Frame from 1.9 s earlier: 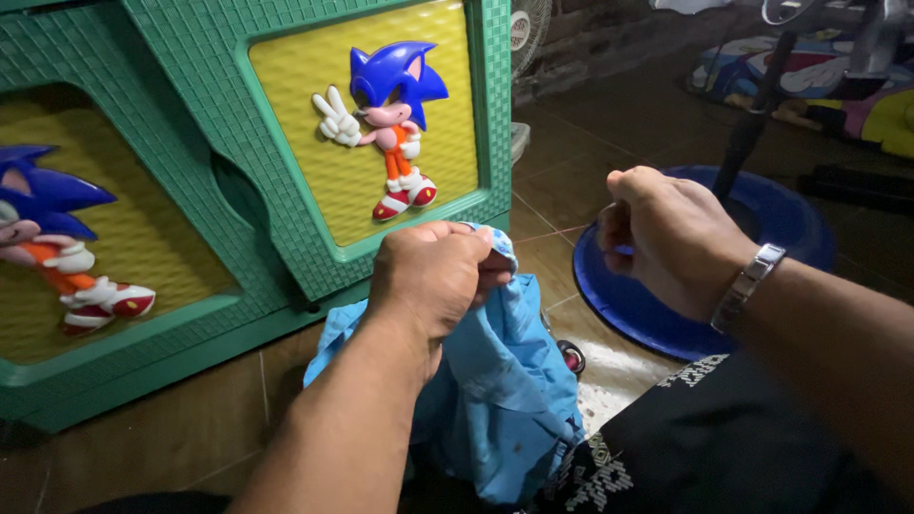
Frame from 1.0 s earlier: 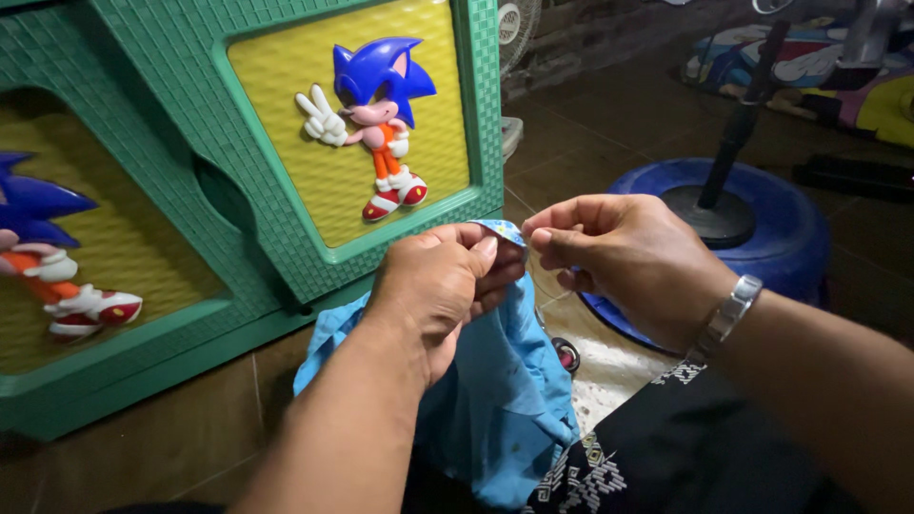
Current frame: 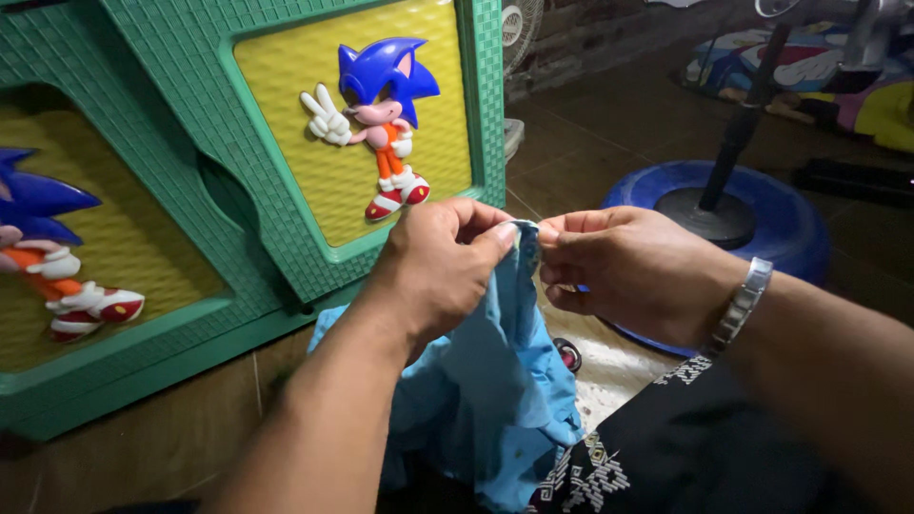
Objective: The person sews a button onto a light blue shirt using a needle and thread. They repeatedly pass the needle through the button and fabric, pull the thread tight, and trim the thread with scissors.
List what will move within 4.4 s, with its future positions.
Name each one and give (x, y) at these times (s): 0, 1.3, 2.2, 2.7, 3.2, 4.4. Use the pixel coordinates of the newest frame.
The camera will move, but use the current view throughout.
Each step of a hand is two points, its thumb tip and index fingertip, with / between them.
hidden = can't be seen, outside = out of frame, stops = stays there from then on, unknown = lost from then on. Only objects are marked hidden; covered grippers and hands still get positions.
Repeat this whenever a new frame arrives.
light blue shirt: (488, 364) (506, 371) stops
left hand: (511, 232)/(513, 237) (525, 241)/(534, 249) (534, 239)/(536, 249) (530, 240)/(533, 251) (530, 238)/(534, 251) (532, 233)/(536, 235)
right hand: (540, 232)/(536, 249) (557, 250)/(542, 257) (558, 253)/(542, 266) (562, 262)/(543, 270) (562, 255)/(549, 264) (550, 240)/(538, 248)

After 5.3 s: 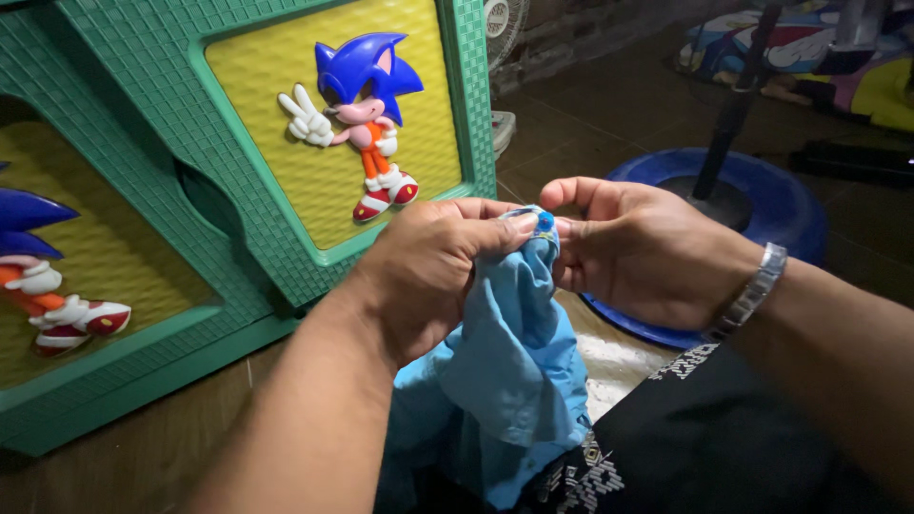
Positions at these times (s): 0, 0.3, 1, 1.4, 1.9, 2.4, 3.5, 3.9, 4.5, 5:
light blue shirt: (503, 364) (501, 364) (489, 368) (485, 370) (484, 373) (486, 380) (492, 380) stops
sewing needle with thread: hidden hidden hidden (478, 223) (474, 232) (479, 233) (480, 227) (486, 235) (484, 244) (498, 260)
left hand: (523, 217)/(534, 226) (517, 225)/(528, 232) (491, 229)/(503, 233) (475, 232)/(480, 238) (477, 240)/(479, 243) (477, 236)/(475, 235) (474, 245)/(469, 232) (484, 244)/(476, 244) (455, 241)/(451, 244) (465, 239)/(458, 244)
right hand: (555, 215)/(540, 209) (548, 222)/(542, 213) (521, 222)/(518, 215) (492, 229)/(487, 224) (496, 245)/(486, 236) (507, 233)/(495, 227) (507, 236)/(498, 221) (505, 219)/(505, 210) (485, 253)/(508, 253) (506, 268)/(514, 270)

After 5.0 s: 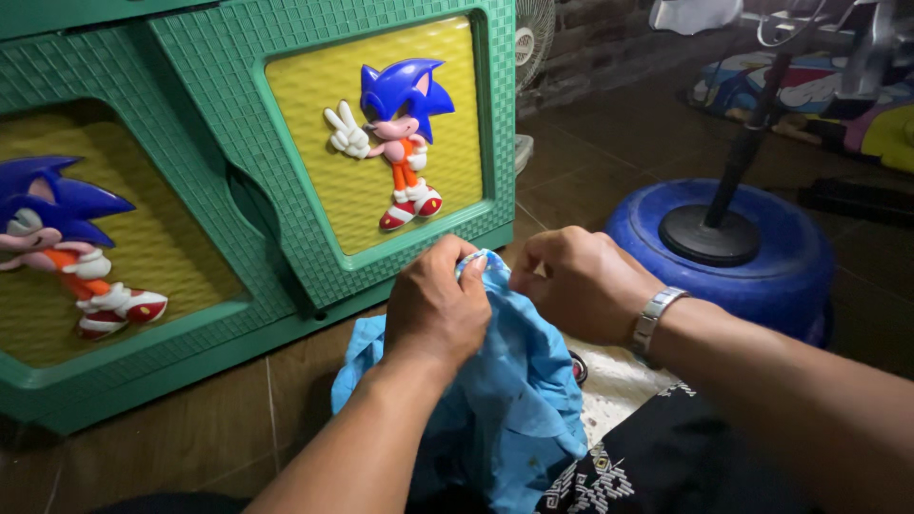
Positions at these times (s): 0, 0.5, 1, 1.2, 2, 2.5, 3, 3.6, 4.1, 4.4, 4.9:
sewing needle with thread: (511, 278) (510, 241) (507, 247) (515, 239) (521, 269) (518, 269) (513, 263) stops
left hand: (481, 257)/(473, 261) (484, 257)/(482, 262) (497, 259)/(489, 266) (490, 251)/(480, 259) (477, 255)/(471, 264) (484, 253)/(476, 260) (494, 255)/(488, 256) (497, 250)/(492, 256) (501, 251)/(497, 249) (502, 254)/(501, 250) (500, 256)/(503, 253)
right hand: (519, 287)/(526, 289) (521, 239)/(520, 253) (512, 239)/(518, 254) (518, 234)/(524, 248) (545, 259)/(534, 245) (532, 256)/(524, 251) (525, 266)/(519, 267) (513, 265)/(521, 278) stops

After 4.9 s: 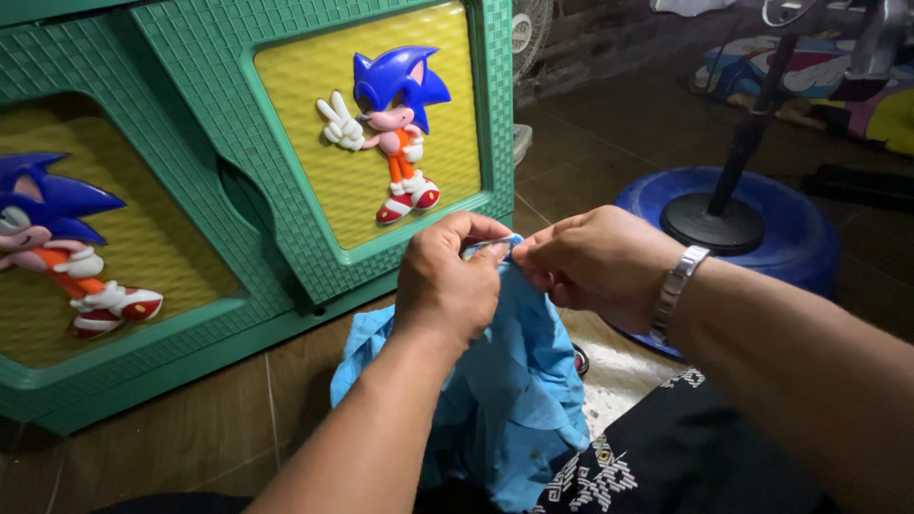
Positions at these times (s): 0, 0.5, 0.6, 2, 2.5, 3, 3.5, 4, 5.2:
sewing needle with thread: (511, 250) (513, 251) (535, 227) (540, 232) (543, 252) (522, 242) hidden hidden (524, 241)
left hand: (502, 243)/(505, 240) (503, 246)/(505, 243) (499, 246)/(501, 242) (491, 243)/(496, 238) (507, 245)/(511, 245) (507, 248)/(514, 244) (471, 221)/(463, 256) (508, 236)/(507, 250) (508, 229)/(509, 234)
right hand: (517, 252)/(525, 263) (524, 252)/(538, 242) (539, 233)/(536, 239) (543, 234)/(567, 253) (545, 254)/(561, 260) (524, 242)/(521, 262) (528, 246)/(551, 239) (519, 260)/(546, 255) (531, 244)/(539, 242)

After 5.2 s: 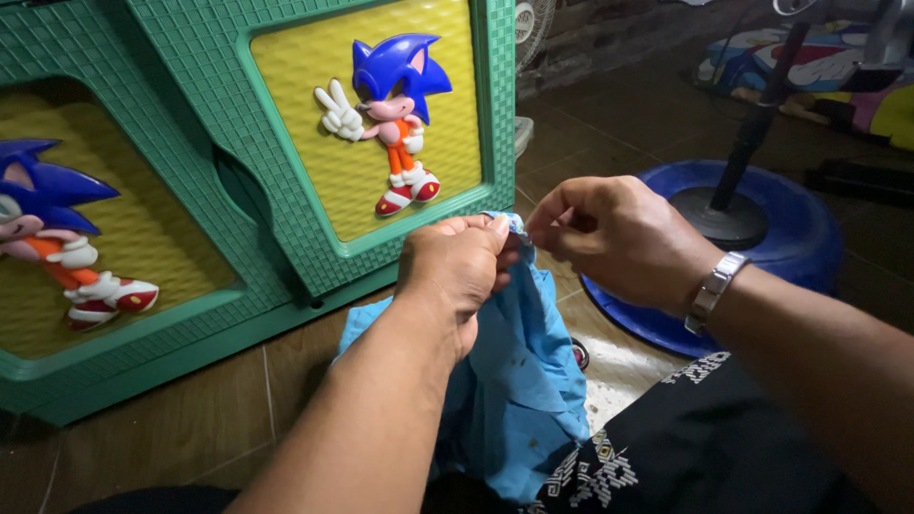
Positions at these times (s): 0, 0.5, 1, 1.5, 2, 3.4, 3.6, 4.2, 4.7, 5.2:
sewing needle with thread: (524, 233) (524, 232) (522, 232) (525, 230) (524, 228) (518, 241) (527, 248) (561, 208) (550, 180) (518, 195)
left hand: (508, 222)/(509, 227) (506, 218)/(510, 223) (507, 218)/(510, 220) (506, 218)/(512, 220) (506, 214)/(514, 214) (507, 211)/(506, 216) (498, 203)/(496, 210) (489, 204)/(484, 208) (501, 207)/(492, 211) (513, 216)/(519, 222)
right hand: (532, 236)/(539, 234) (529, 239)/(541, 239) (529, 239)/(541, 237) (544, 245)/(538, 238) (532, 234)/(531, 230) (523, 243)/(530, 219) (526, 250)/(532, 251) (587, 176)/(570, 195) (561, 180)/(545, 147) (516, 198)/(522, 178)

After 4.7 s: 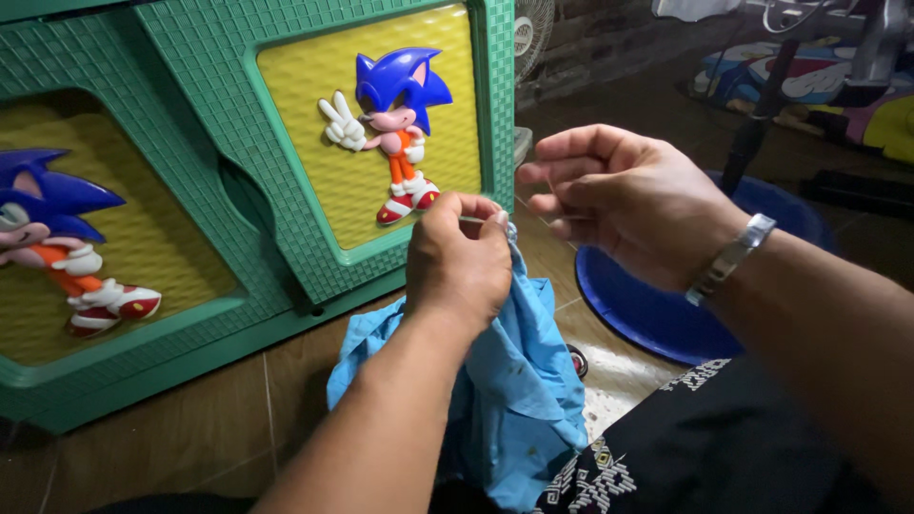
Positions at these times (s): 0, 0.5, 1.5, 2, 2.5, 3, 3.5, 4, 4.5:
sewing needle with thread: (551, 187) (519, 202) (552, 210) (573, 197) (562, 230) (547, 253) (568, 230) (581, 198) (563, 209)
left hand: (503, 213)/(493, 217) (514, 223)/(520, 228) (494, 224)/(500, 221) (491, 222)/(496, 217) (492, 222)/(498, 219) (491, 220)/(496, 217) (492, 220)/(497, 217) (496, 214)/(501, 210) (503, 207)/(508, 203)
right hand: (562, 187)/(546, 155) (518, 205)/(523, 185) (591, 172)/(586, 169) (603, 183)/(600, 176) (582, 224)/(561, 215) (553, 246)/(555, 262) (570, 236)/(558, 251) (597, 199)/(588, 199) (571, 190)/(568, 197)

